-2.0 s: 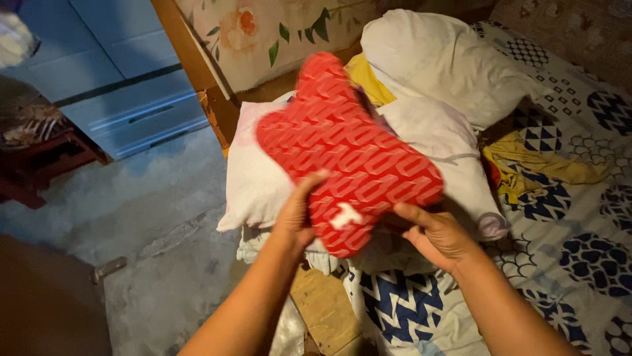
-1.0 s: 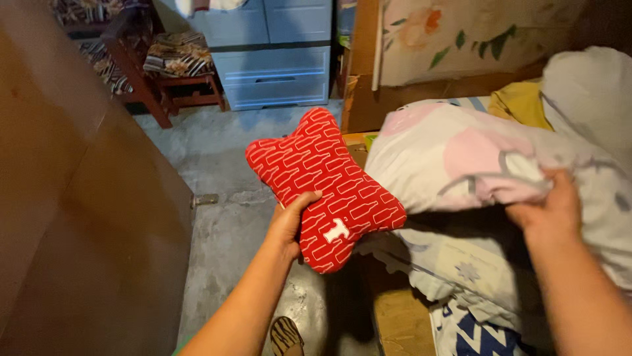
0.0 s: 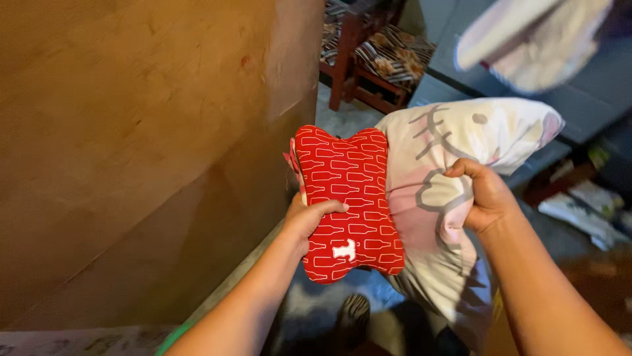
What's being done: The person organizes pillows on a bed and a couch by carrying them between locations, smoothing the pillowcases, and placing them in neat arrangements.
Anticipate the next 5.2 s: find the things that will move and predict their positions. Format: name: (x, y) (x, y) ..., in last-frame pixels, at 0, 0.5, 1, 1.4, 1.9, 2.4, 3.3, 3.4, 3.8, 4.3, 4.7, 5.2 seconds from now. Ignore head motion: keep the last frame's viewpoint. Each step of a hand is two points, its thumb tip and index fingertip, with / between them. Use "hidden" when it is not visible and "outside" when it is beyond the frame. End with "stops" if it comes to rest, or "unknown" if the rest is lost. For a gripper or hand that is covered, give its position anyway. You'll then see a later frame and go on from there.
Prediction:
red bone-shaped pillow with folded pink cloth: (347, 202) (332, 135) (329, 80) (335, 41) (337, 0) outside outside stops
white and pink cartoon pillow: (449, 183) (406, 98) (399, 28) outside outside outside outside outside outside outside outside (426, 5)
left hand: (343, 208)/(337, 185) (329, 112)/(320, 99) (326, 20)/(322, 10) outside outside outside outside outside outside outside outside/(369, 4) (374, 15)/(364, 22)
right hand: (449, 172)/(442, 167) (408, 75)/(396, 77) (394, 15)/(386, 18) outside outside outside outside outside outside outside (423, 25)/(421, 33) (414, 53)/(411, 45)

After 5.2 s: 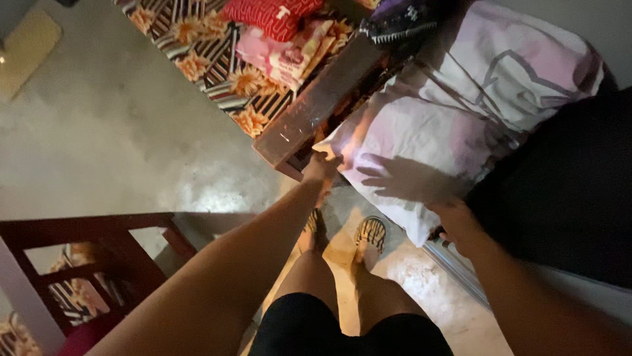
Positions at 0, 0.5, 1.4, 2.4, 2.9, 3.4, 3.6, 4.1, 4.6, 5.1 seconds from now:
white and pink cartoon pillow: (459, 124) (462, 133) (455, 129) (444, 121) (454, 114) (458, 103) (458, 109) (466, 116) (466, 124) (458, 98)
left hand: (343, 158)/(327, 154) (347, 152)/(340, 161) (362, 162)/(360, 159) (411, 84)/(402, 35) (437, 49)/(425, 11) (433, 39)/(409, 12) (431, 63)/(415, 35) (383, 122)/(363, 104) (361, 138)/(342, 113) (396, 137)/(388, 78)
right hand: (432, 230)/(425, 206) (433, 233)/(430, 214) (438, 200)/(441, 200) (483, 70)/(499, 66) (508, 76)/(510, 81) (566, 4)/(577, 5) (551, 52)/(565, 53) (456, 163)/(456, 167) (438, 185)/(443, 190) (433, 144)/(475, 124)

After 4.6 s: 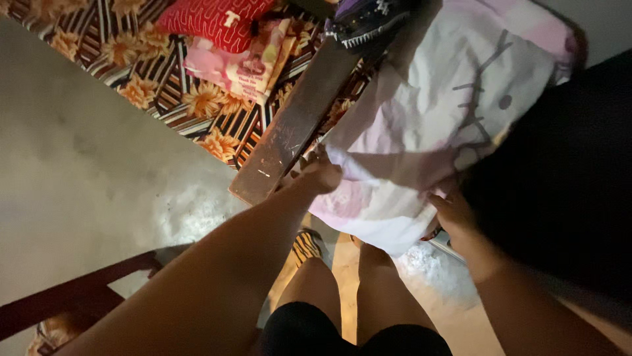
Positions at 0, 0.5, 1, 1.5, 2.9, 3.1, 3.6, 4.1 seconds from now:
white and pink cartoon pillow: (439, 124) (431, 111) (416, 114) stops
left hand: (342, 165)/(317, 141) (385, 187)/(366, 128) (423, 249)/(392, 185) outside outside outside outside outside
right hand: (426, 199)/(431, 199) (421, 180)/(457, 152) (431, 247)/(474, 187) outside/(585, 353) outside outside outside outside

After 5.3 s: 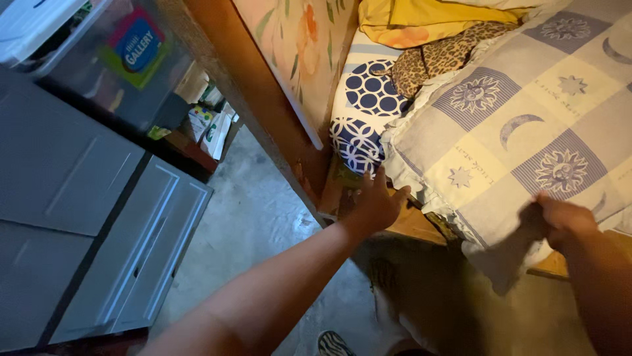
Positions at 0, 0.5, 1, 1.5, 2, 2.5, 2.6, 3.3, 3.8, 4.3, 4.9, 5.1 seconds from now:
ruffled sun-and-moon checkered pillow: (528, 129) (514, 126) (509, 121) (517, 123) (469, 166) (284, 201) (232, 223) outside outside outside outside outside
left hand: (406, 192)/(380, 167) (408, 200)/(409, 185) (409, 188)/(384, 169) (441, 156)/(437, 145) (360, 181)/(373, 187) (170, 273)/(185, 281) (95, 298)/(132, 280) outside outside outside outside outside
right hand: (542, 192)/(546, 203) (501, 177)/(503, 195) (500, 182)/(505, 186) (555, 155)/(571, 157) (579, 142)/(550, 134) (260, 206)/(267, 198) (223, 221)/(235, 213) (3, 344)/(17, 345) outside outside outside outside

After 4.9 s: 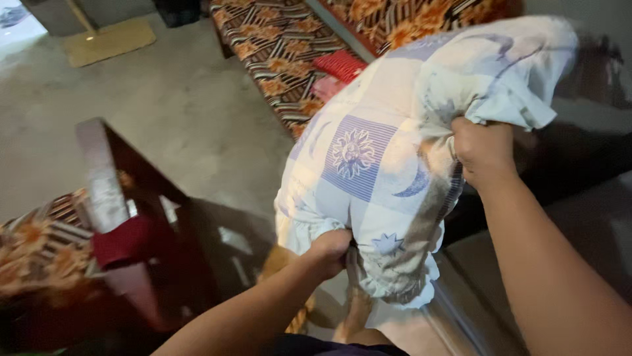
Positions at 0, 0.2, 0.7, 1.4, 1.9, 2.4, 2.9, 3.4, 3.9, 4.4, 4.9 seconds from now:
ruffled sun-and-moon checkered pillow: (400, 143) (442, 123) (497, 141) (488, 136) (468, 125) (461, 145) (486, 130) (493, 130) (476, 147) (467, 162) (496, 163)
left hand: (351, 228)/(362, 228) (384, 204)/(388, 203) (440, 216)/(429, 201) (418, 152)/(407, 133) (416, 152)/(418, 133) (404, 160)/(403, 139) (430, 172)/(420, 143) (438, 169)/(434, 159) (433, 163)/(425, 152) (435, 179)/(427, 164) (453, 225)/(446, 193)
right hand: (451, 122)/(456, 97) (519, 110)/(537, 85) (493, 214)/(515, 202) (474, 179)/(480, 181) (442, 180)/(456, 168) (464, 184)/(461, 201) (474, 154)/(479, 164) (475, 162)/(479, 170) (446, 230)/(440, 236) (456, 236)/(454, 238) (498, 226)/(507, 220)

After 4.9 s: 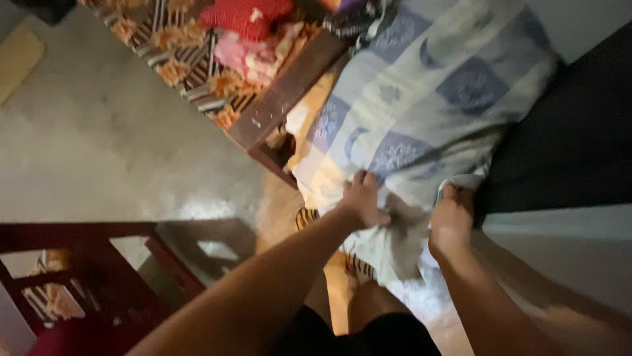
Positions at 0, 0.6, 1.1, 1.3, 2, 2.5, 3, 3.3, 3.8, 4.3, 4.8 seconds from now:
ruffled sun-and-moon checkered pillow: (425, 119) (415, 87) (412, 88) (413, 100) (412, 98) (414, 96) (419, 107) (412, 100) (412, 96) (399, 93) (409, 93)
left hand: (386, 219)/(372, 177) (360, 177)/(356, 140) (330, 131)/(314, 124) (324, 146)/(318, 131) (315, 130)/(317, 130) (294, 140)/(286, 133) (318, 144)/(288, 139) (309, 133)/(310, 139) (323, 137)/(314, 124) (316, 139)/(308, 146) (314, 124)/(296, 117)
right hand: (440, 204)/(453, 187) (404, 146)/(411, 114) (376, 115)/(407, 92) (381, 150)/(423, 113) (397, 147)/(434, 121) (405, 149)/(436, 125) (410, 164)/(434, 136) (415, 170)/(434, 143) (399, 106)/(411, 84) (406, 101)/(429, 91) (431, 123)/(446, 114)

